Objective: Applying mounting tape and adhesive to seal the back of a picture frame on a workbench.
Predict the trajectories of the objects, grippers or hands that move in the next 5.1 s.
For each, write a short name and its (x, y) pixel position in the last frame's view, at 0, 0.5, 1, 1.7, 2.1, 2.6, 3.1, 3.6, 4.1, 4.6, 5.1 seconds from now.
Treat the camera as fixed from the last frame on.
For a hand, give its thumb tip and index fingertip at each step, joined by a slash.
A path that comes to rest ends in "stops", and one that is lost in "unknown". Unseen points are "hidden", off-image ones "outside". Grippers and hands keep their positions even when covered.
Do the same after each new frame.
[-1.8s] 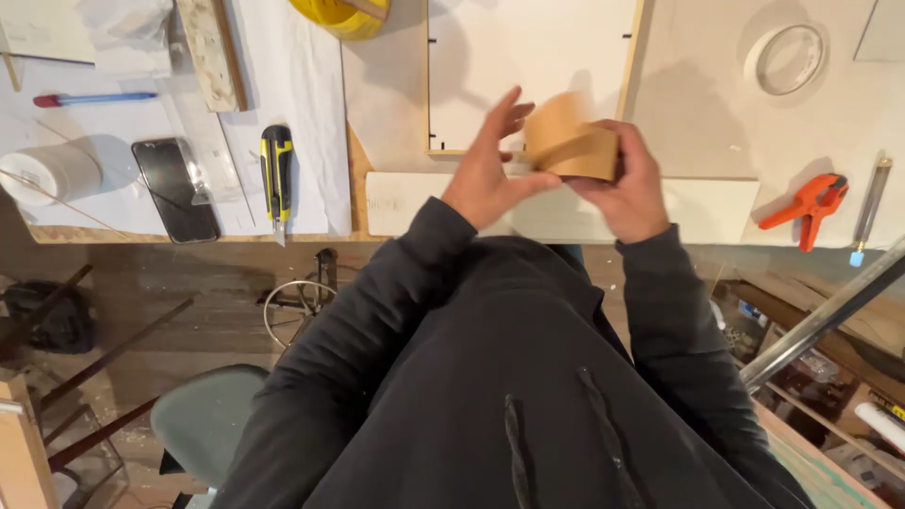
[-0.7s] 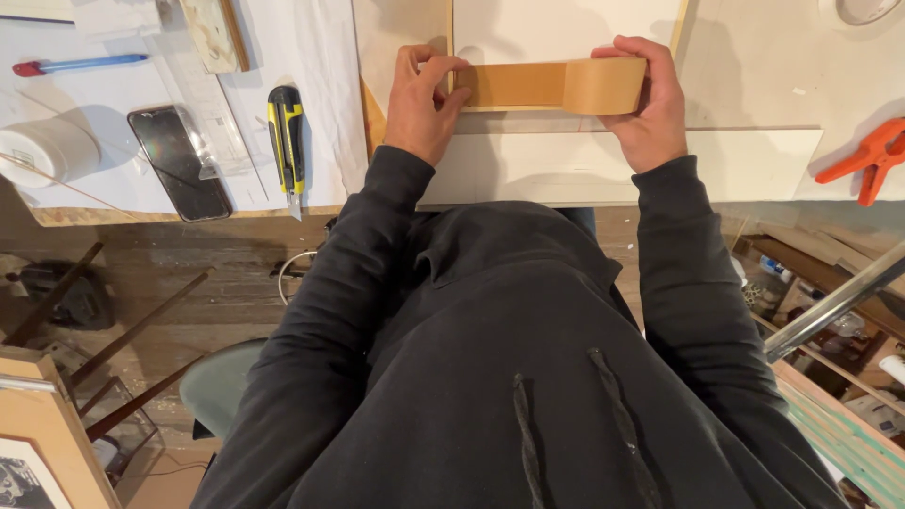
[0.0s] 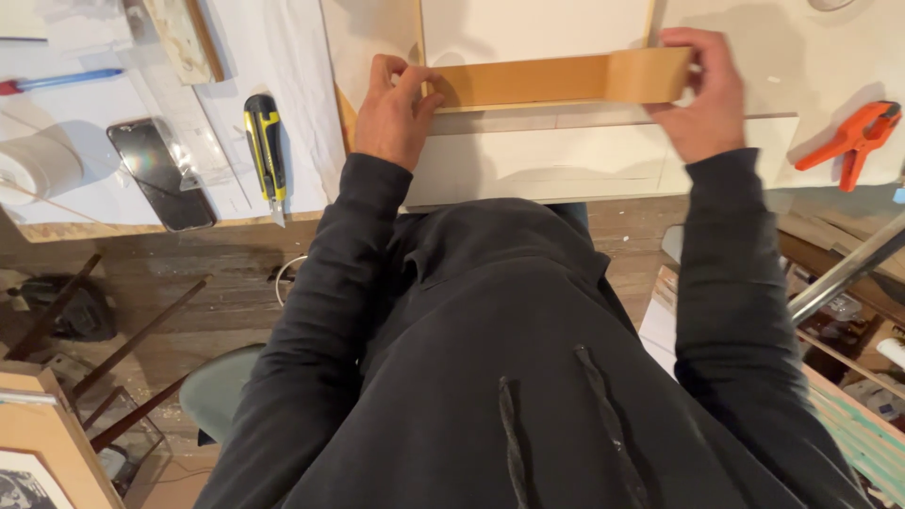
roll of brown paper tape: (649, 75) (729, 67) (740, 91) stops
strip of brown paper tape: (520, 82) (535, 78) (533, 66) (535, 79) (554, 80) (542, 102) (629, 103) (547, 123) (543, 116) stops
yellow and black utility knife: (264, 153) (264, 153) (264, 153) (244, 164) (343, 260) (537, 188) (514, 199) (649, 207) (628, 155) (620, 133) (617, 133)
left hand: (437, 98)/(430, 80) (434, 97)/(427, 79) (424, 89)/(421, 72) (422, 68)/(419, 71) (447, 73)/(440, 72) (454, 118)/(440, 96) (617, 101)/(627, 84) (598, 106)/(621, 94) (607, 109)/(624, 93) stops
right hand: (640, 95)/(668, 50) (718, 89)/(753, 43) (618, 124)/(623, 97) (238, 203)/(218, 168) (363, 244)/(350, 219) (566, 194)/(578, 182) (557, 192)/(560, 186) (637, 209)/(639, 216) (637, 187)/(674, 142) (635, 171)/(656, 125) (635, 171)/(653, 124)

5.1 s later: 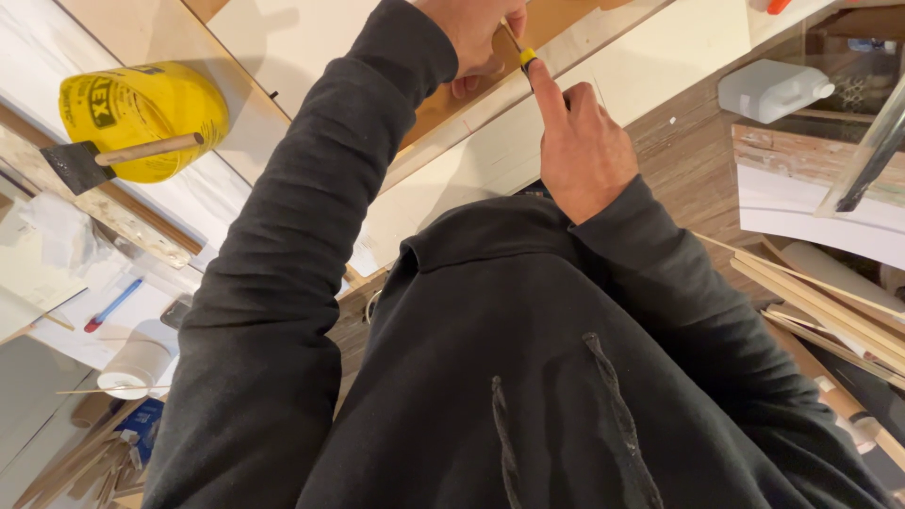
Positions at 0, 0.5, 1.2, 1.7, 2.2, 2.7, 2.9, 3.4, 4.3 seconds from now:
strip of brown paper tape: (436, 110) (436, 104) (434, 103) (435, 108) (438, 164) (577, 166) (521, 223) outside outside
yellow and black utility knife: (534, 73) (532, 66) (532, 70) (596, 111) outside outside stops
left hand: (498, 57)/(508, 33) (495, 50)/(510, 30) (495, 56)/(508, 30) (493, 56)/(509, 28) (491, 90)/(493, 85) (590, 190)/(575, 146) (510, 236)/(485, 227) outside outside
right hand: (556, 118)/(542, 62) (554, 119)/(542, 56) (553, 128)/(542, 65) (597, 146)/(619, 87) outside (590, 202)/(558, 175) (521, 226)/(510, 238) (450, 457)/(450, 470) (583, 400)/(584, 406)

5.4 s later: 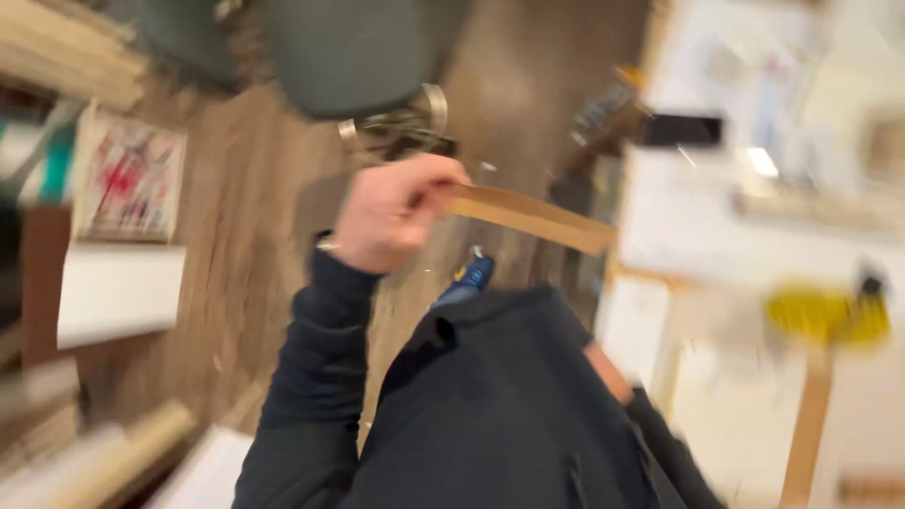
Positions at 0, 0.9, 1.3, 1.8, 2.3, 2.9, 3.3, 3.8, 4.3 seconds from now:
strip of brown paper tape: (526, 215) outside (894, 138) outside outside (782, 154) (748, 168) (744, 167) (764, 158)
crumpled white tissue: hidden (577, 354) outside hidden hidden hidden hidden hidden hidden
left hand: (447, 188)/(456, 178) outside outside outside outside (739, 79)/(748, 84) (703, 93)/(708, 100) (697, 95)/(704, 102) (701, 95)/(709, 92)
right hand: (508, 268)/(497, 264) (548, 349)/(572, 330) outside (582, 429)/(584, 423) (882, 368)/outside (708, 282)/(703, 270) (694, 267)/(703, 281) (691, 266)/(696, 285) (742, 262)/(738, 278)

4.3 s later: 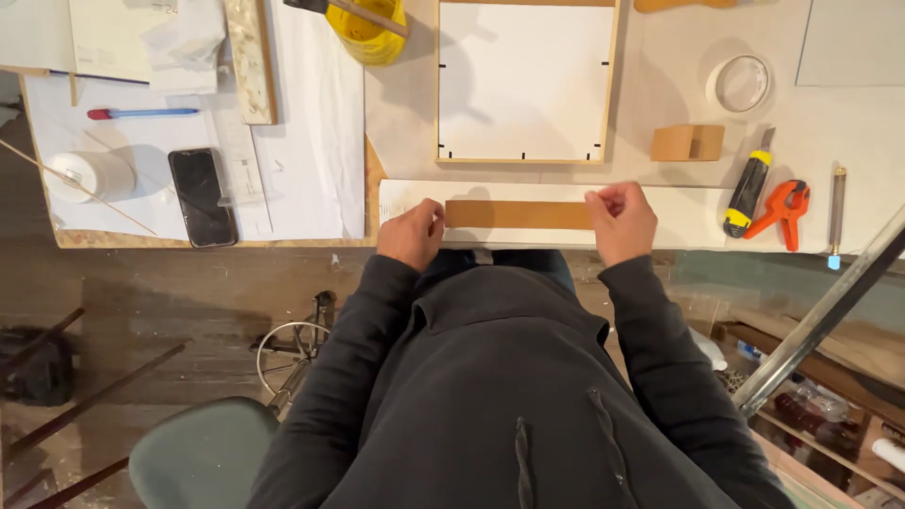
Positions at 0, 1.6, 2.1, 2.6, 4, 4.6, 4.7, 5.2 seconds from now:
strip of brown paper tape: (519, 215) (546, 198) stops
black foam brush with wooden handle: (349, 9) hidden hidden hidden (658, 222) (550, 192) (569, 196) (610, 185)
left hand: (442, 223)/(440, 218) (418, 211)/(403, 231) (418, 215)/(404, 231) (419, 219)/(405, 231) (473, 232)/(488, 213) (468, 229)/(486, 211) stops

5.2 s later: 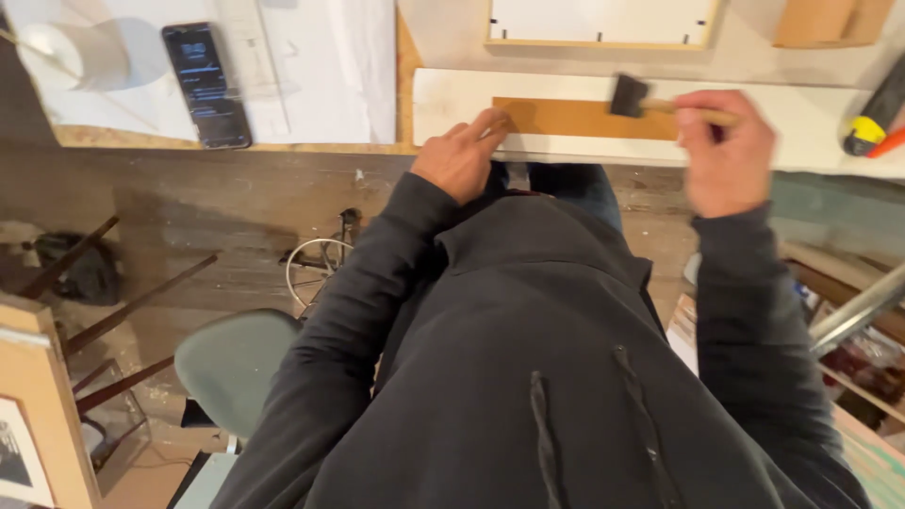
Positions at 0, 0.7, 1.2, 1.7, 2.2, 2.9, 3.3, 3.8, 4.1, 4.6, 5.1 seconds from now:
black foam brush with wooden handle: (667, 106) (647, 105) (745, 117) (752, 144) (665, 139) (665, 156) (665, 136) (682, 151) (703, 157) (723, 177) (701, 159)
left hand: (479, 156)/(502, 131) (475, 153)/(494, 129) (475, 155)/(493, 132) (476, 155)/(494, 132) (477, 156)/(495, 133) (456, 157)/(450, 160) (441, 191)/(431, 190) (433, 179)/(427, 178) (451, 153)/(438, 147) (447, 117)/(436, 115) (448, 115)/(436, 114)
right hand: (693, 109)/(692, 107) (679, 104)/(674, 100) (759, 128)/(754, 121) (765, 147)/(762, 144) (690, 144)/(687, 136) (670, 159)/(690, 163) (645, 140)/(663, 146) (673, 153)/(688, 162) (699, 156)/(713, 169) (724, 181)/(736, 191) (706, 165)/(719, 173)

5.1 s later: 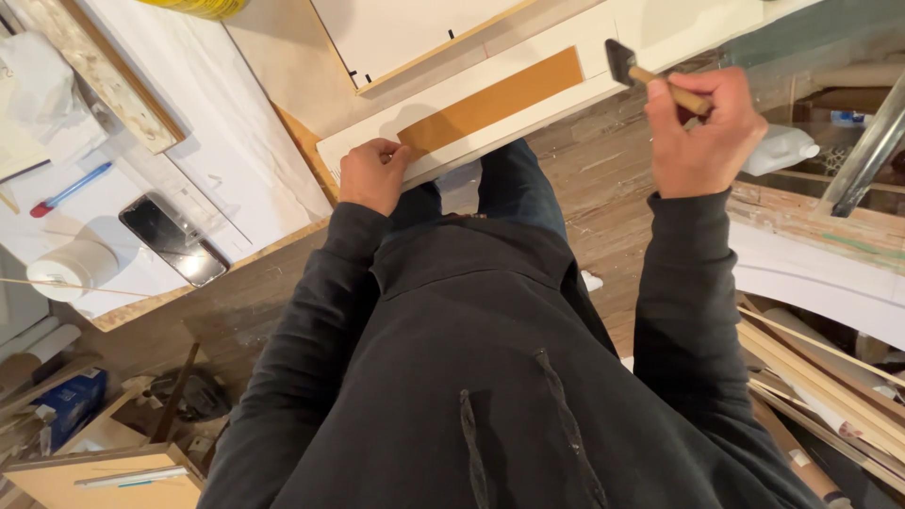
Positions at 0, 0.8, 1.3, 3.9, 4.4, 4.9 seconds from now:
black foam brush with wooden handle: (655, 82) (684, 146) (677, 142) (518, 200) (522, 200) (562, 186)
right hand: (663, 85)/(680, 87) (684, 150)/(704, 153) (673, 153)/(696, 151) (537, 195)/(547, 191) (533, 204)/(539, 201) (551, 229)/(557, 219)

